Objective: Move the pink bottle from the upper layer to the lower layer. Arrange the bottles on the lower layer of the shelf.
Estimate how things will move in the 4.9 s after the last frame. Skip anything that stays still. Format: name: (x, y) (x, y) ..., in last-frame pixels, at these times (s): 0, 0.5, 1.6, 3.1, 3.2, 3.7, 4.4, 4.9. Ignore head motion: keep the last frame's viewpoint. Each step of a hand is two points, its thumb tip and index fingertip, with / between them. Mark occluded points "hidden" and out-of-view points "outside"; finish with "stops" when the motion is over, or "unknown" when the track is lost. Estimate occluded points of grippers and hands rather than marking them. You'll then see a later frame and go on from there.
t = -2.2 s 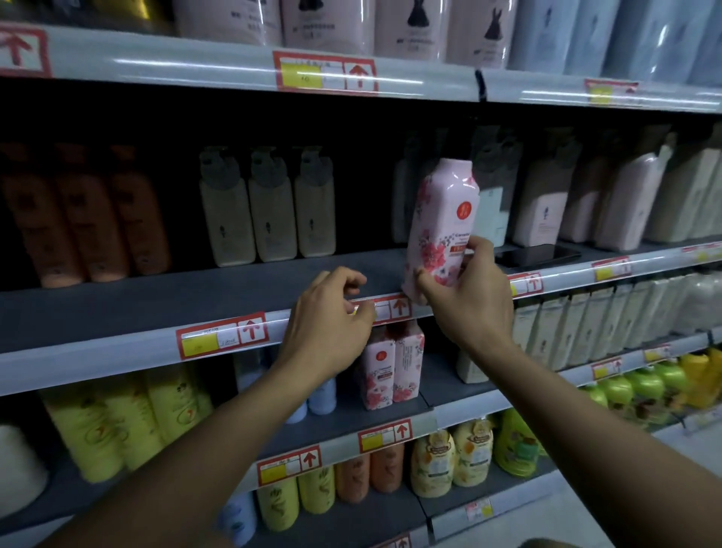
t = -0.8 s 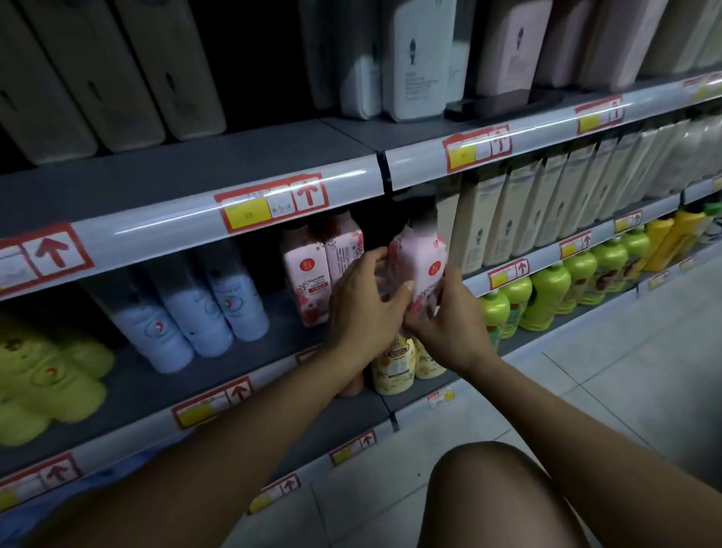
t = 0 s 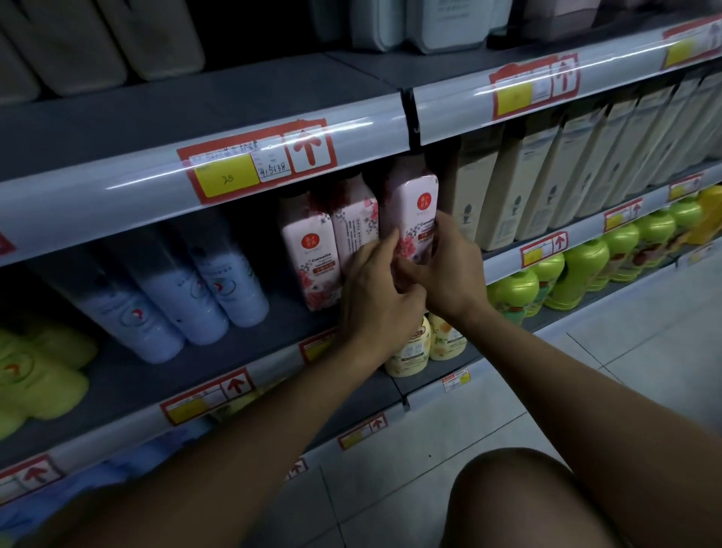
pink floral bottle: (411, 217) (398, 218) (350, 246) hidden hidden hidden hidden hidden
left hand: (416, 283)/(395, 225) (410, 302)/(398, 242) (111, 428)/(120, 384) outside outside outside outside outside
right hand: (395, 256)/(424, 217) (389, 255)/(410, 211) (225, 344)/(227, 332) outside outside outside outside outside

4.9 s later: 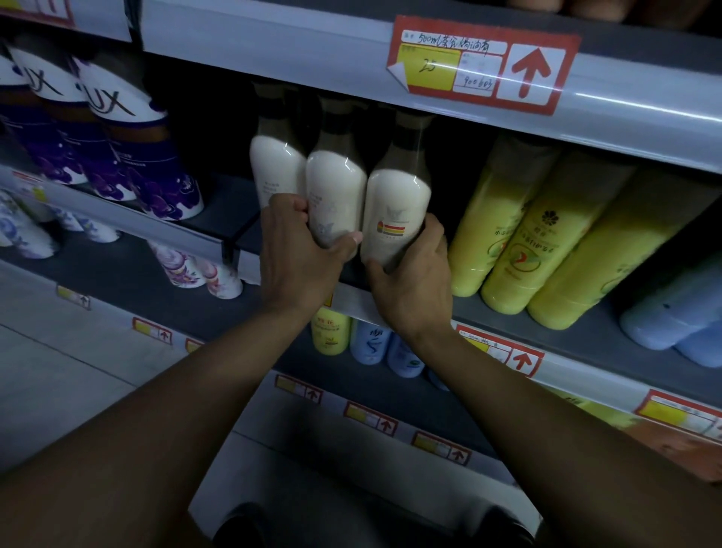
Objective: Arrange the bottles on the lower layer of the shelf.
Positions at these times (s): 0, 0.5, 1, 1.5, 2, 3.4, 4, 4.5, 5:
white bottle with brown neck: (278, 167) (278, 167) (278, 167) (278, 167) (278, 167) (281, 180) (278, 180) (284, 183) (284, 183)
left hand: (358, 235)/(310, 209) (351, 235)/(308, 210) (349, 235)/(308, 210) (346, 234)/(308, 209) (346, 237)/(310, 213) (300, 237)/(264, 201) (281, 242)/(259, 205) (422, 282)/(421, 253) (505, 266)/(457, 208)
right hand: (369, 259)/(422, 215) (370, 253)/(430, 207) (363, 252)/(437, 205) (367, 253)/(430, 207) (369, 252)/(422, 210) (369, 260)/(422, 210) (399, 275)/(443, 218) (548, 295)/(558, 291) (571, 291)/(647, 269)

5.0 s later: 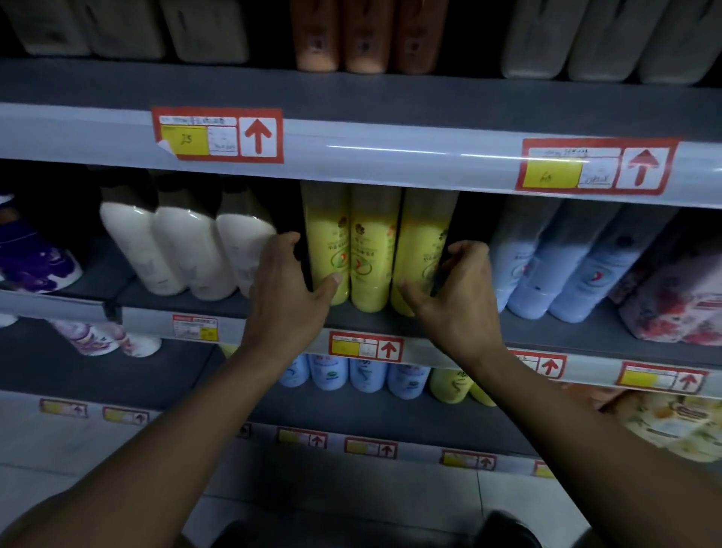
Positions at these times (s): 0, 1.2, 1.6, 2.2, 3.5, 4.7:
light blue shampoo bottle: (519, 251) (519, 251) (519, 251) (519, 251) (519, 251) (493, 240)
left hand: (343, 274)/(297, 233) (330, 261)/(312, 244) (359, 274)/(318, 239) (370, 276)/(320, 241) (333, 277)/(305, 240) (551, 264)/(474, 241)
right hand: (399, 284)/(448, 254) (388, 277)/(435, 253) (370, 282)/(428, 254) (376, 282)/(427, 257) (429, 301)/(455, 262) (567, 303)/(622, 280)

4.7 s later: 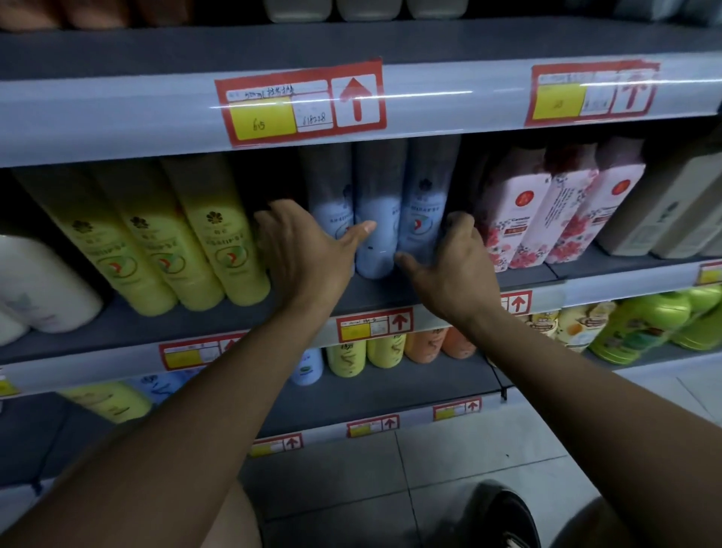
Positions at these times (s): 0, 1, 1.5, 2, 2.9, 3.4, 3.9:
light blue shampoo bottle: (425, 203) (426, 200) (424, 202) (422, 204) (412, 224) (413, 226) (422, 205)
left hand: (370, 220)/(295, 211) (348, 229)/(302, 218) (350, 228)/(301, 219) (363, 235)/(312, 226) (357, 231)/(312, 225) (352, 230)/(311, 223) (351, 245)/(312, 229)
right hand: (398, 256)/(444, 223) (374, 242)/(430, 208) (358, 244)/(431, 205) (417, 197)/(452, 185) (396, 165)/(413, 170) (380, 160)/(417, 198) (413, 245)/(439, 216)

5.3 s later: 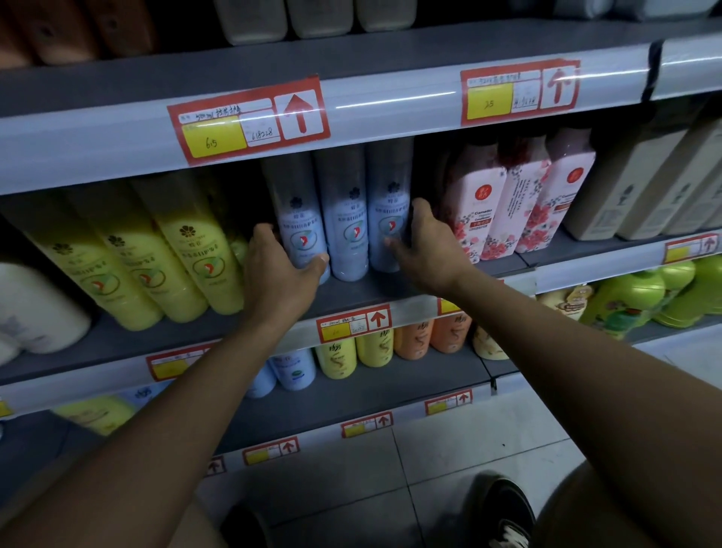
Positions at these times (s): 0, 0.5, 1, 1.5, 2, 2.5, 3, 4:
pink floral bottle: (517, 200) (517, 200) (517, 200) (511, 215) (518, 211) (533, 211) stops
left hand: (326, 254)/(286, 236) (348, 273)/(324, 247) (447, 282)/(439, 254) (455, 241)/(452, 213) (443, 239)/(440, 211) (454, 247)/(451, 222) (453, 246)/(450, 221) (467, 252)/(466, 228)
right hand: (389, 239)/(404, 218) (427, 244)/(428, 237) (573, 166)/(573, 153) (535, 147)/(531, 148) (550, 150)/(552, 146) (535, 142)/(567, 141) (523, 210)/(567, 176) (512, 196)/(572, 176)

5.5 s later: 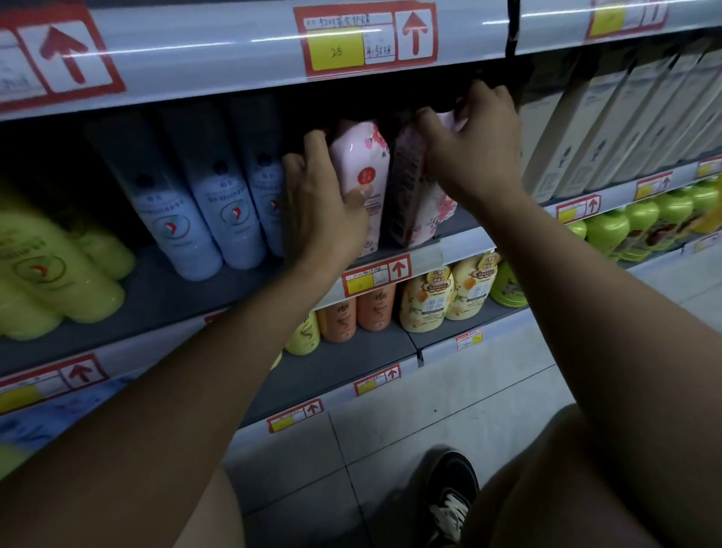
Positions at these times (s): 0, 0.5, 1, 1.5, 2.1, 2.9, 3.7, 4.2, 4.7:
pink floral bottle: (447, 201) (447, 201) (447, 201) (447, 201) (447, 201) (458, 155) (454, 154) stops
pink floral bottle: (422, 183) (417, 183) (413, 187) (410, 189) (410, 175) (409, 171) (404, 169) stops
pink floral bottle: (361, 186) (356, 187) (356, 187) (362, 183) (359, 183) (359, 177) stops
left hand: (358, 187)/(327, 148) (354, 183)/(329, 151) (356, 185)/(329, 153) (365, 190)/(330, 151) (370, 217)/(329, 180) (405, 214)/(341, 178) (400, 198)/(353, 180) (394, 198)/(350, 183) (399, 195)/(345, 182)
right hand: (425, 107)/(445, 110) (419, 101)/(438, 90) (402, 103)/(427, 89) (405, 108)/(424, 108) (396, 146)/(437, 117) (418, 207)/(462, 162) (408, 206)/(445, 165) (419, 198)/(442, 169) (416, 198)/(446, 171)

